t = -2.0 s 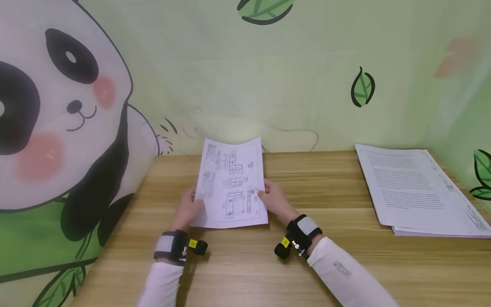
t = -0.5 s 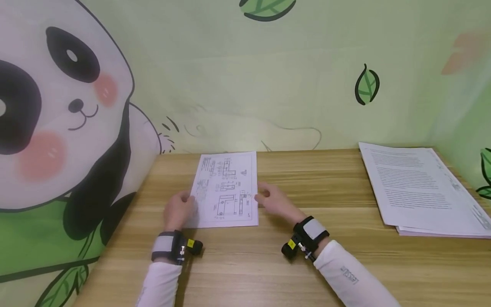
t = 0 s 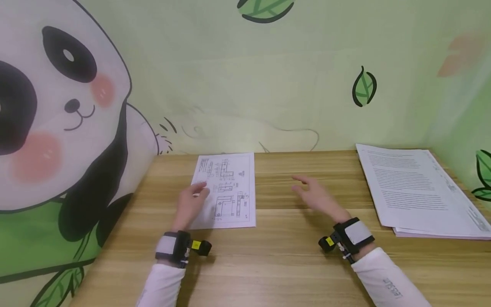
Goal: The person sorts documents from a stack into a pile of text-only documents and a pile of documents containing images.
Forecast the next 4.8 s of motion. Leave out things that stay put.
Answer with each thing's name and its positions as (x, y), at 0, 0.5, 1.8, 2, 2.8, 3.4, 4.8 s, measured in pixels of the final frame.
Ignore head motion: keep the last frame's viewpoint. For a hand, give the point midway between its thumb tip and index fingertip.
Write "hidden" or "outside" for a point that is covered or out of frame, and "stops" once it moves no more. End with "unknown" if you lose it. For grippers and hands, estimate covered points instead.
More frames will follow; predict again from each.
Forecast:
text-only sheet: (414, 188) (414, 188) (414, 188) (414, 188) (390, 185) (365, 184) (313, 173)
left hand: (208, 184) (235, 179) (301, 193) (309, 196) (338, 200) (329, 196) (281, 193)
right hand: (286, 179) (333, 168) (414, 180) (418, 182) (406, 179) (380, 177) (330, 176)

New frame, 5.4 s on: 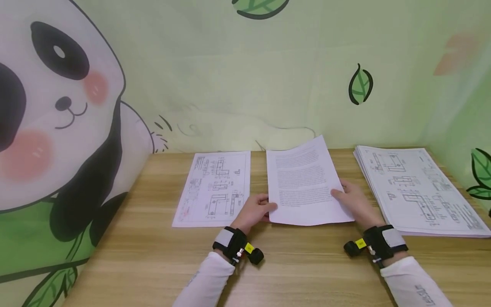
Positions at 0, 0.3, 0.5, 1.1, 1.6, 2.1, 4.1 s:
left hand: (272, 198) (271, 197) (271, 198) (268, 196) (267, 190) (281, 187) (345, 203)
right hand: (324, 181) (327, 181) (329, 182) (333, 182) (372, 168) (425, 177) unknown

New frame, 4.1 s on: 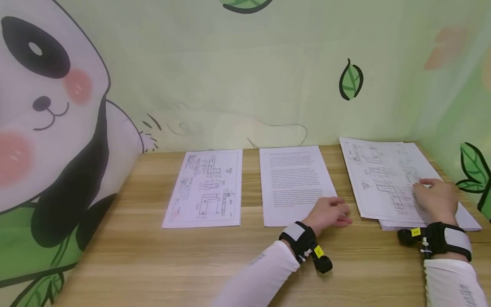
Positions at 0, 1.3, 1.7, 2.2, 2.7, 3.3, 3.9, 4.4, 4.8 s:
technical drawing sheet: hidden (358, 172) (344, 155) (312, 155) (278, 155) (237, 167) (215, 173) (207, 180) (207, 184)
left hand: (337, 200) (324, 186) (308, 177) (275, 174) (244, 166) (209, 171) (189, 179) (181, 183) (178, 185)

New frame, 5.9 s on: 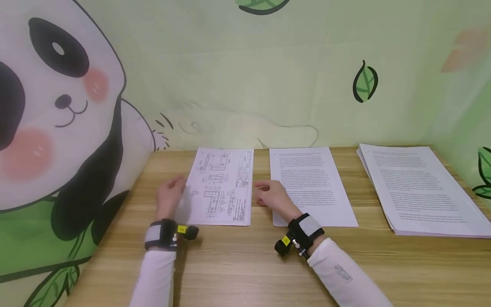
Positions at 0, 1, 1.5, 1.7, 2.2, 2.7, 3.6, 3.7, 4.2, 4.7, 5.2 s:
text-only sheet: (417, 188) (417, 188) (417, 188) (417, 188) (417, 188) (419, 188) (387, 183) (384, 183) (369, 172) (339, 159) (326, 161)
left hand: (186, 175) (223, 170) (243, 173) (256, 176) (297, 185) (333, 201) (352, 199) (350, 198) (327, 189) (302, 183) (284, 179)
right hand: (252, 185) (341, 167) (377, 164) (387, 167) (418, 177) (429, 185) (407, 182) (406, 182) (391, 168) (357, 162) (343, 166)

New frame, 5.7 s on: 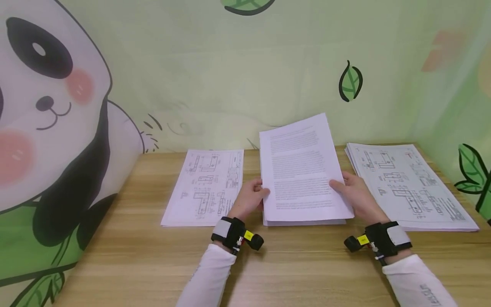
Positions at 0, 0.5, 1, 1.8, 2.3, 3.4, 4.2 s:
text-only sheet: (302, 173) (299, 185) stops
technical drawing sheet: (404, 184) (404, 184) (404, 184) (404, 184) (404, 184) (399, 181) (389, 172)
left hand: (264, 182) (262, 189) (262, 189) (262, 181) (294, 185) (346, 207) (351, 200)
right hand: (322, 172) (322, 179) (322, 179) (348, 169) (392, 168) (417, 180) unknown

